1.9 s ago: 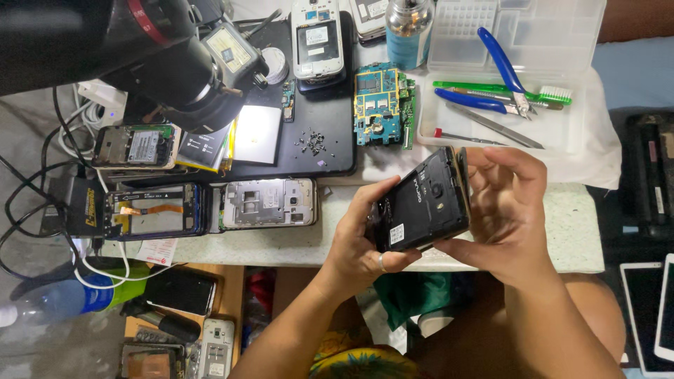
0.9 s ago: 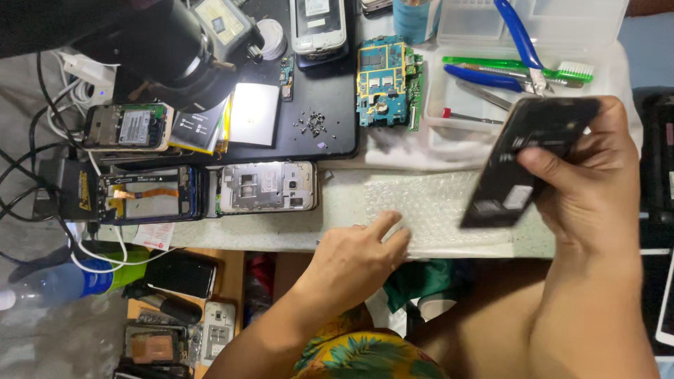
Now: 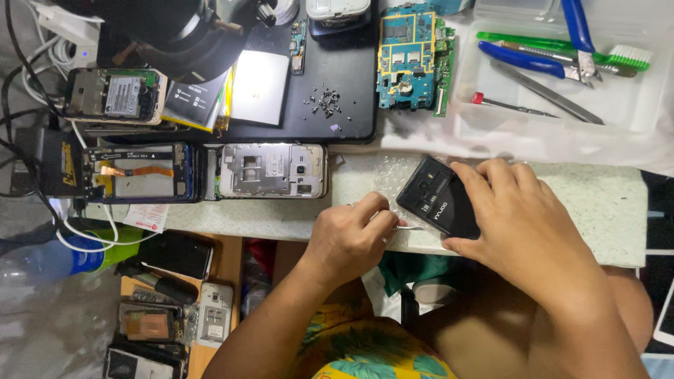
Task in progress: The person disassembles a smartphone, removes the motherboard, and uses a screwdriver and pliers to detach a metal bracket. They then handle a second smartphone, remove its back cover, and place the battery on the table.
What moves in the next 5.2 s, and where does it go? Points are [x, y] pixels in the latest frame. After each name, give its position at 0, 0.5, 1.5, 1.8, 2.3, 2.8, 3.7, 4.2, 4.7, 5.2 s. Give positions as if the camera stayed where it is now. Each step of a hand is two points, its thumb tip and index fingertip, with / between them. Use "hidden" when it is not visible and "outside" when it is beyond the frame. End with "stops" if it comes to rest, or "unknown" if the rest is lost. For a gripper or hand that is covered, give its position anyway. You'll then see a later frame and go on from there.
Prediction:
black smartphone without back cover: [453, 208] [459, 209] [445, 204] [447, 201] [443, 195] [443, 195] [468, 198] stops
red-capped precision screwdriver: [513, 106] [513, 106] [513, 106] hidden hidden hidden [380, 155] [405, 161] [412, 158] [421, 164]
slim metal pry tool: [398, 227] [398, 231] [569, 85] [559, 86] [543, 88] stops
left hand: [392, 226]/[388, 224] [392, 223]/[394, 220] [522, 119]/[546, 88] [558, 90]/[549, 90] [525, 71]/[519, 73] [510, 70]/[517, 70] [421, 164]/[405, 144] [417, 165]/[418, 137] [416, 160]/[426, 132] [416, 166]/[432, 150]
right hand: [452, 241]/[460, 161] [464, 244]/[451, 167] [437, 233]/[431, 166] [438, 232]/[433, 163] [438, 228]/[432, 158] [435, 227]/[435, 159] [444, 237]/[453, 157] [413, 229]/[427, 163] stops

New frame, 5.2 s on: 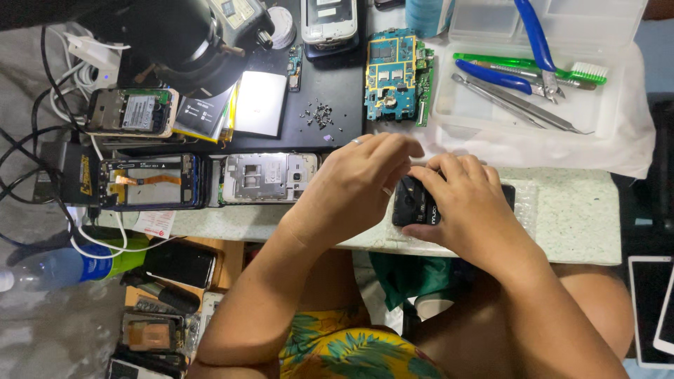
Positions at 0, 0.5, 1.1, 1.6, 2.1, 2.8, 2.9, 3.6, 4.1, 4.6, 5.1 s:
red-capped precision screwdriver: [405, 168] hidden hidden hidden hidden hidden hidden [390, 162] [397, 166] [402, 164] [406, 165]
left hand: [401, 170]/[412, 155] [423, 158]/[414, 144] [413, 164]/[427, 136] [416, 164]/[423, 137] [416, 162]/[426, 133] [409, 159]/[422, 134] [406, 164]/[421, 135] [401, 152]/[400, 134] [405, 158]/[406, 137] [405, 158]/[409, 139] [409, 160]/[413, 141]
right hand: [407, 232]/[415, 173] [409, 231]/[417, 174] [410, 231]/[415, 175] [410, 231]/[417, 173] [409, 232]/[417, 174] [412, 195]/[414, 175] stops

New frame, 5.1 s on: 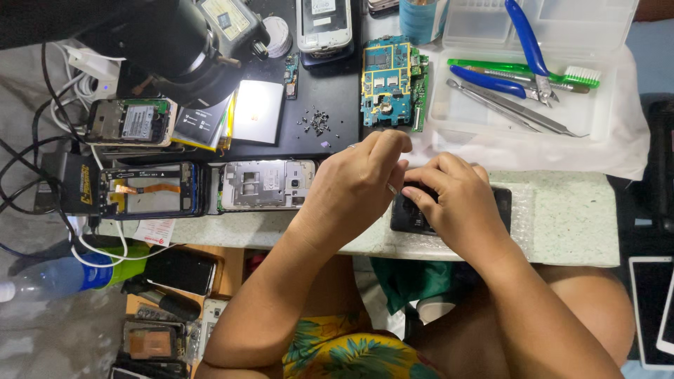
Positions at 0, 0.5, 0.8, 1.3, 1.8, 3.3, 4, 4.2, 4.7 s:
red-capped precision screwdriver: [397, 168] [395, 165] [393, 163] [380, 170] [384, 180] [349, 233] [377, 186] [385, 187] [401, 178]
left hand: [400, 163]/[403, 145] [405, 171]/[411, 146] [399, 169]/[402, 144] [395, 167]/[382, 150] [402, 179]/[383, 162] [361, 228]/[333, 221] [394, 187]/[383, 170] [398, 194]/[393, 173] [400, 186]/[403, 164]
right hand: [405, 193]/[408, 182] [407, 194]/[410, 183] [409, 194]/[408, 180] [411, 191]/[409, 178] [418, 194]/[419, 183] [337, 102]/[337, 100] [427, 240]/[432, 184] [428, 240]/[430, 185] [415, 238]/[420, 183]

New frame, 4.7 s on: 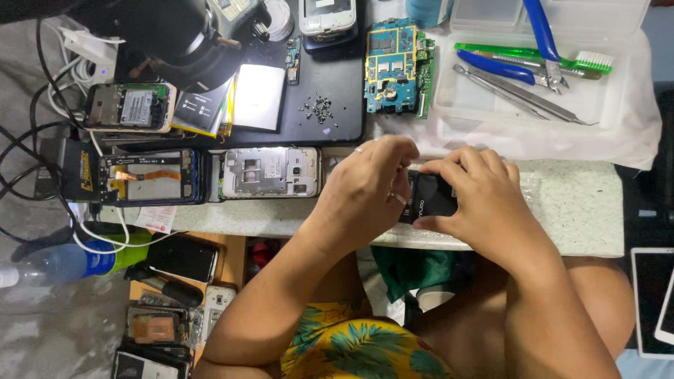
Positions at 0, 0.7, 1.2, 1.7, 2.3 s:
red-capped precision screwdriver: [404, 165] [419, 163] hidden hidden hidden
left hand: [403, 173]/[407, 151] [402, 174]/[420, 159] [402, 179]/[424, 163] [409, 172]/[423, 158] [411, 169]/[422, 156]

